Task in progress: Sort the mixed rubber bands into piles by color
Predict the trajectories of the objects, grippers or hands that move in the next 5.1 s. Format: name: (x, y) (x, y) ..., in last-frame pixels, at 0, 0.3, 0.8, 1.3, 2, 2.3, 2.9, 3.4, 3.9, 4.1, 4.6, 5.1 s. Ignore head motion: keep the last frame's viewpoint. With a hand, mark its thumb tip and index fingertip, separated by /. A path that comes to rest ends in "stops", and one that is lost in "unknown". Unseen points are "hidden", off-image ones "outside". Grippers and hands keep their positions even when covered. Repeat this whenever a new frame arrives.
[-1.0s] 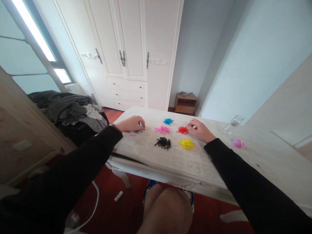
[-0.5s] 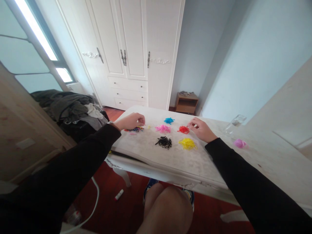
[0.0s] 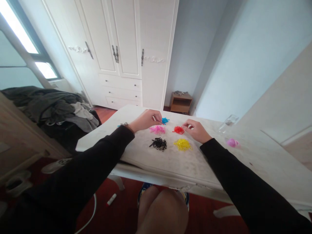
red rubber band: (161, 122) (181, 124) (180, 125) (181, 124) (181, 125) (181, 125) (181, 125) (181, 125) (181, 125) (182, 122) (188, 119) (182, 128)
left hand: (162, 124)/(160, 123) (179, 123)/(178, 123) (179, 125)/(178, 124) (178, 124)/(179, 126) (180, 125)/(178, 124) (179, 125)/(179, 125) (178, 125)/(178, 126) (177, 125)/(178, 126) (176, 125)/(178, 127) (174, 123)/(174, 125) stops
right hand: (182, 127)/(183, 129) (182, 126)/(182, 127) (182, 125)/(183, 127) (182, 125)/(184, 126) (182, 125)/(184, 127) (182, 126)/(183, 127) (182, 126)/(183, 127) (182, 126)/(183, 127) (183, 125)/(185, 127) (188, 122)/(190, 123) (189, 120)/(192, 122) (182, 128)/(184, 128)

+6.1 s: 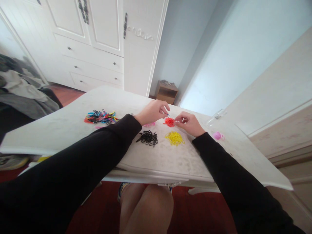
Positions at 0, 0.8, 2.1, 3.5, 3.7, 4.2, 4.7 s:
left hand: (166, 117)/(169, 113) (168, 118)/(170, 120) (151, 103)/(151, 106) (106, 118)/(104, 120) (106, 115)/(104, 117) (102, 117)/(102, 115) (101, 117)/(106, 113)
right hand: (173, 123)/(175, 122) (175, 117)/(175, 119) (180, 114)/(180, 114) (181, 117)/(180, 117) stops

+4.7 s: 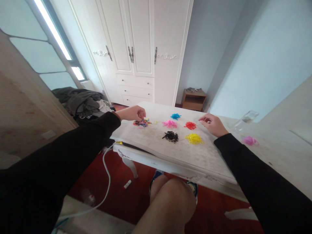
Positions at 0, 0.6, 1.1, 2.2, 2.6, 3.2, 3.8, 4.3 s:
black rubber band: hidden hidden hidden hidden (151, 122) (155, 117) (192, 117) (191, 120)
left hand: (142, 121)/(144, 119) (143, 122)/(144, 119) (144, 122)/(144, 119) (149, 119)/(149, 117) (150, 123)/(151, 121) (152, 119)/(153, 116) (192, 119)/(190, 116) (192, 122)/(189, 118)
right hand: (200, 121)/(199, 121) (200, 121)/(199, 121) (200, 121)/(199, 122) (200, 121)/(199, 122) (199, 122)/(199, 122) (199, 122)/(198, 123) (191, 121)/(192, 121) (191, 121)/(193, 123)

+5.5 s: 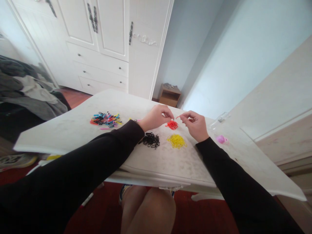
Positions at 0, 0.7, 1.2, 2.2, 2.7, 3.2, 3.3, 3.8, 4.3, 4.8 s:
pink rubber band: (177, 117) (177, 117) (182, 113) (177, 118) hidden hidden hidden hidden hidden hidden
left hand: (170, 118)/(173, 120) (176, 121)/(175, 121) (173, 116)/(172, 118) (172, 120)/(172, 115) (174, 120)/(174, 116) stops
right hand: (180, 116)/(180, 118) (179, 117)/(179, 119) (189, 110)/(191, 114) (178, 119)/(177, 120) (174, 123)/(176, 116) (177, 120)/(179, 116) (178, 120)/(179, 116) (178, 119)/(180, 117) (176, 121)/(177, 119) (175, 120)/(176, 121)

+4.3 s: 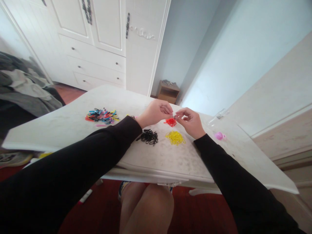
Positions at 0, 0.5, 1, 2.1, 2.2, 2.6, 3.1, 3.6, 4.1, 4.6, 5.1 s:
black rubber band: (175, 117) (174, 117) (174, 116) (173, 111) (170, 114) (156, 117) hidden hidden hidden hidden hidden
red rubber band: hidden hidden hidden hidden hidden hidden hidden hidden hidden (106, 111) (160, 109)
left hand: (173, 117)/(172, 114) (173, 118)/(171, 114) (174, 116)/(171, 113) (165, 114)/(163, 107) (166, 115)/(164, 109) (159, 119)/(154, 117) (148, 120)/(144, 123) (108, 118)/(105, 115) (107, 113)/(104, 114) (107, 113)/(104, 112) (160, 112)/(159, 111)
right hand: (174, 117)/(176, 115) (174, 117)/(175, 117) (172, 120)/(174, 117) (180, 111)/(181, 114) (175, 114)/(175, 117) (183, 114)/(182, 114) (182, 116)/(181, 117) (181, 118)/(180, 119) (181, 118)/(179, 119) (180, 119)/(178, 120) (177, 119)/(176, 120)

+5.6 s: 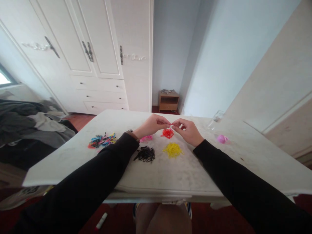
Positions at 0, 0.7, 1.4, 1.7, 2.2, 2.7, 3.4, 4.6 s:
left hand: (171, 127)/(171, 126) (169, 129)/(170, 128) (169, 129)/(167, 129) (169, 128)/(167, 127) (165, 127)/(164, 127) (166, 126)/(166, 125) (167, 126)/(164, 121) (168, 127)/(167, 128)

